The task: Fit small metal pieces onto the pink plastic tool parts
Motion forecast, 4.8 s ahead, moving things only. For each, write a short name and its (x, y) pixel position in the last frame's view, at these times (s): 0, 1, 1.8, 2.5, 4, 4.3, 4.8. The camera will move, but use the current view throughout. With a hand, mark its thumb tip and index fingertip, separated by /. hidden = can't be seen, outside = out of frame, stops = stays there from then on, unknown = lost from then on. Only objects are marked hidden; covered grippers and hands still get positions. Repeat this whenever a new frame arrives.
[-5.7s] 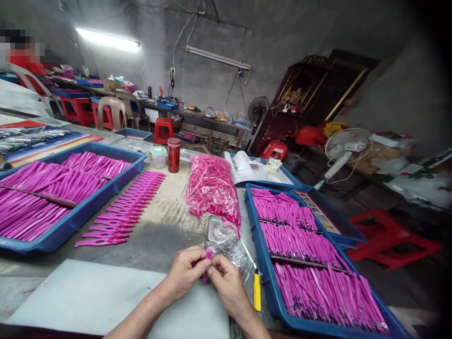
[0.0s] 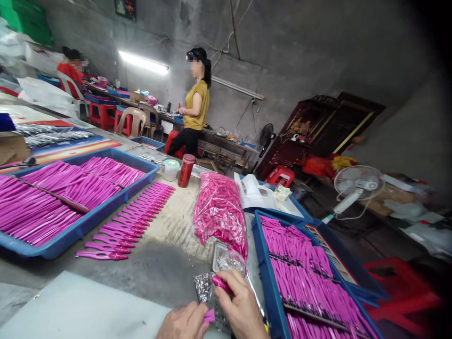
pink plastic tool handle: (208, 317) (207, 326) (208, 332) outside stops
glossy magenta plastic tip: (220, 282) (223, 319) (223, 331) outside outside stops
left hand: (205, 318)/(206, 318) (203, 330)/(208, 325) (204, 335)/(206, 335) outside outside (204, 338)/outside outside
right hand: (220, 286)/(212, 282) (224, 322)/(214, 316) (225, 324)/outside (216, 337)/outside outside/(206, 335) outside/(213, 330) outside

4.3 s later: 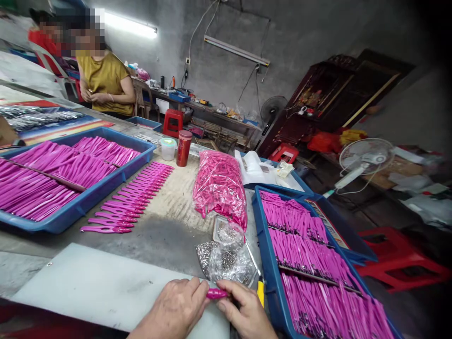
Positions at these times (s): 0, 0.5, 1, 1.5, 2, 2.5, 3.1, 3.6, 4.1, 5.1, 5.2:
right hand: (219, 302)/(212, 287) (215, 300)/(210, 296) (215, 298)/(210, 296) (216, 299)/(210, 299) (223, 292)/(216, 284) (232, 262)/(225, 269) (232, 259)/(226, 264) (230, 257)/(228, 268) (232, 258)/(228, 269) (222, 286)/(221, 300) (219, 289)/(218, 303)

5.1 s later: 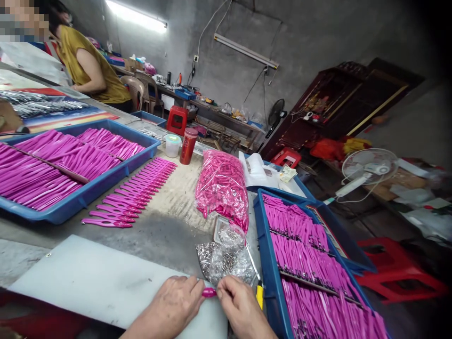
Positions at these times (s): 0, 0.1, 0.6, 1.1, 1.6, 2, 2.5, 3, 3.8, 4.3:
right hand: (222, 288)/(220, 302) (218, 291)/(216, 305) (218, 290)/(212, 299) (234, 262)/(228, 270) (229, 260)/(225, 267) (232, 261)/(226, 267) (233, 260)/(232, 271) (218, 281)/(218, 294) (219, 291)/(213, 300) (218, 297)/(215, 309)

